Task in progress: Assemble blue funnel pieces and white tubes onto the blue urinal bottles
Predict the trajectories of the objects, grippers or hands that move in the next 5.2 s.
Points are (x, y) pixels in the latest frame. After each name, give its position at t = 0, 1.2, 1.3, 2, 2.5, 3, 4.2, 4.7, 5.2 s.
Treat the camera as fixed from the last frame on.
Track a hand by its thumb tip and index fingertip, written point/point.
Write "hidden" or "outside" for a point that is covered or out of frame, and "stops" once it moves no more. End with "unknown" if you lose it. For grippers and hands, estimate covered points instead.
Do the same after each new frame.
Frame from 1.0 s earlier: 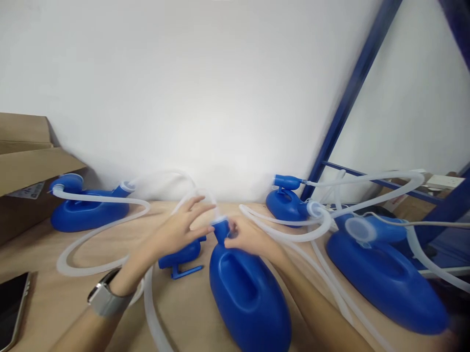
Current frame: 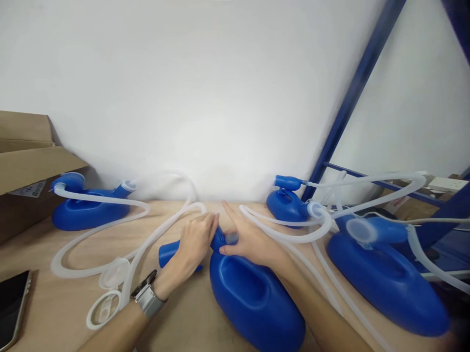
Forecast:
blue urinal bottle: (256, 295) (246, 282) stops
blue urinal bottle: (90, 211) (90, 211) (90, 211) (90, 211) (90, 211) (117, 202) (139, 206) (141, 207) (135, 206)
blue funnel piece with clip: (69, 183) (69, 183) (69, 183) (69, 183) (69, 183) (94, 181) (116, 182) stops
white corrugated tube: (138, 256) (120, 249) (121, 248) (98, 289) (124, 259) stops
white corrugated tube: (57, 265) (57, 265) (57, 265) (57, 265) (57, 265) (96, 263) (90, 289) (87, 293) (91, 296)
left hand: (215, 216)/(212, 229) (216, 228)/(200, 236) (215, 227)/(200, 237) (141, 243)/(136, 240) (129, 196)/(116, 182) (145, 192)/(143, 189) (168, 184)/(161, 185) (163, 182)/(161, 181) (154, 178)/(154, 180)
right hand: (223, 251)/(223, 201) (215, 261)/(209, 228) (216, 262)/(209, 230) (217, 263)/(209, 234) (216, 256)/(209, 234) (217, 251)/(210, 233) stops

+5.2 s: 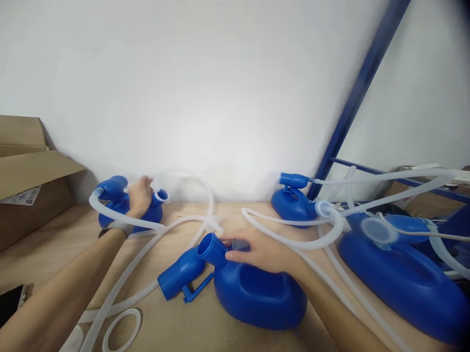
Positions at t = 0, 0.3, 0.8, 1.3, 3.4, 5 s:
blue urinal bottle: (259, 290) (260, 291) (261, 289) (265, 272) stops
blue urinal bottle: (132, 214) (131, 214) (120, 218) (132, 215) (141, 210) (156, 211)
blue funnel piece with clip: (112, 188) (110, 187) (102, 189) (116, 188) (135, 186) (135, 187)
white corrugated tube: (87, 316) (82, 318) (84, 316) (84, 316) (79, 298) (87, 312)
left hand: (153, 181)/(153, 183) (151, 177)/(152, 175) (167, 199)/(173, 188) (165, 205)/(162, 196) (133, 185)/(136, 185) (161, 189)/(162, 201)
right hand: (224, 256)/(215, 241) (224, 255)/(216, 241) (224, 246)/(217, 238) (161, 204)/(167, 201) (141, 200)/(150, 196) (163, 192)/(162, 194)

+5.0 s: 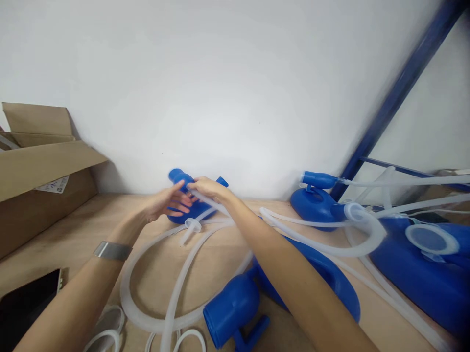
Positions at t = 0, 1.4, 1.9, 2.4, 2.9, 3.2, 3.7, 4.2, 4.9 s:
blue urinal bottle: (191, 206) (187, 211) (187, 211) (187, 211) (191, 211) (200, 202) (198, 201) (193, 200) (196, 212)
blue funnel piece with clip: (181, 181) (179, 187) (181, 188) (179, 189) (198, 196) (200, 196) (210, 190) (223, 184) (225, 187)
white corrugated tube: (128, 303) (138, 313) (145, 307) stops
translucent white lid with ring: hidden hidden hidden (161, 182) (193, 192) (198, 193) (209, 183) (224, 167) (215, 174)
left hand: (186, 183)/(186, 196) (172, 181)/(169, 182) (178, 182)/(173, 182) (172, 176)/(169, 182) (200, 201)/(194, 186) (202, 203)/(202, 186) (200, 217)/(201, 192) (197, 207)/(190, 192) (210, 193)/(205, 195)
right hand: (187, 186)/(187, 189) (177, 190)/(193, 191) (194, 185)/(206, 179) unknown

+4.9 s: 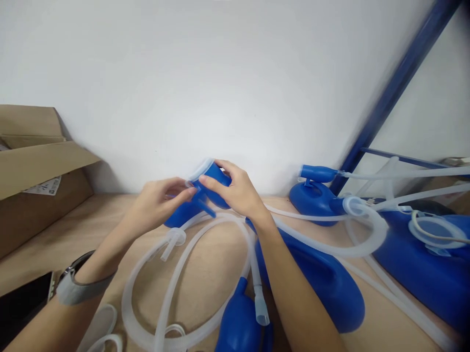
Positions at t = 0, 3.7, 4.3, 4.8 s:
blue urinal bottle: (184, 210) (184, 210) (166, 207) (100, 218)
blue funnel piece with clip: (214, 184) (243, 222) (228, 199) (243, 188)
translucent white lid with ring: (201, 170) outside stops
left hand: (197, 191)/(194, 193) (199, 244)/(198, 236) (156, 198)/(155, 189) (103, 203)/(90, 214)
right hand: (198, 177)/(201, 166) (227, 243)/(216, 205) (217, 217)/(211, 178) (228, 199)/(236, 173)

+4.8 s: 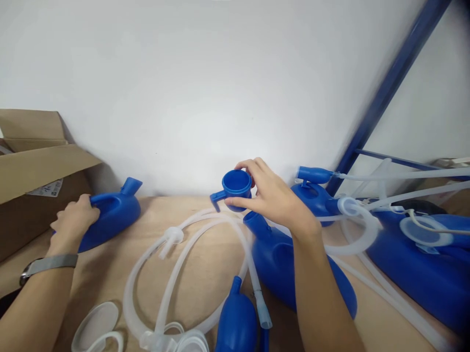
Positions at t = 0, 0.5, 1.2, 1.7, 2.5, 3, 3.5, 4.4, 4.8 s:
blue funnel piece with clip: (237, 321) (237, 321) (237, 321) (237, 321) (237, 321) (226, 297) (180, 205) (212, 207) (212, 207)
blue urinal bottle: (285, 264) (285, 264) (285, 264) (305, 273) (192, 219) (119, 240) (122, 226) (193, 234) (193, 234)
blue funnel piece with clip: (237, 189) (228, 195) (161, 204) (111, 223) (116, 240) stops
blue urinal bottle: (316, 200) (316, 200) (316, 200) (316, 200) (316, 200) (316, 200) (316, 200) (317, 202) (307, 207)
blue funnel piece with clip: (314, 175) (314, 175) (314, 175) (314, 175) (314, 175) (314, 175) (314, 175) (320, 174) (294, 176)
white corrugated tube: (363, 242) (363, 242) (363, 242) (363, 242) (363, 242) (363, 242) (363, 242) (377, 279) (455, 321)
right hand: (225, 199)/(233, 174) (226, 203)/(227, 180) (233, 224)/(236, 193) (302, 259)/(303, 245) (185, 302)/(179, 237) (230, 304)/(211, 271) (167, 218)/(164, 204) (315, 202)/(326, 193) (290, 196)/(294, 181)

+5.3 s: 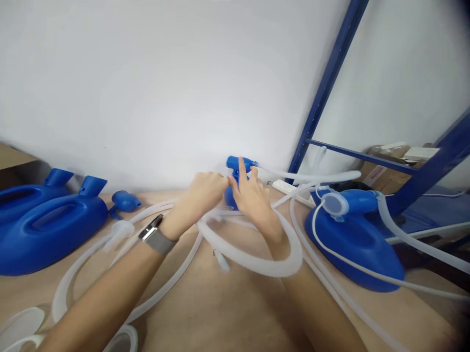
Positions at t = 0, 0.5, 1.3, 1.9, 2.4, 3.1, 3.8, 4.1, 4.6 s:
blue urinal bottle: (235, 192) (237, 192) (227, 191) (220, 197) (223, 200) (225, 201) (226, 200) (225, 203) (221, 204)
blue funnel piece with clip: (240, 164) (234, 164) (229, 163) (233, 170) (239, 173) stops
white corrugated tube: (279, 268) (267, 278) (231, 276) (277, 239) (288, 239) (288, 255) stops
small white seal ring: hidden hidden hidden hidden hidden hidden (203, 193) (206, 195) (171, 244)
left hand: (221, 191)/(227, 191) (243, 193)/(245, 180) (202, 188)/(209, 196) (215, 185)/(217, 191) (221, 195)/(219, 186) (188, 167)/(197, 166) (205, 204)/(200, 205) (212, 203)/(199, 207) (172, 249)/(162, 247)
right hand: (232, 177)/(240, 159) (184, 233)/(192, 222) (239, 216)/(241, 215) (216, 210)/(215, 192) (213, 214)/(215, 191) (213, 214)/(213, 191) (215, 213)/(216, 191) (215, 217)/(214, 193) (221, 194)/(219, 187)

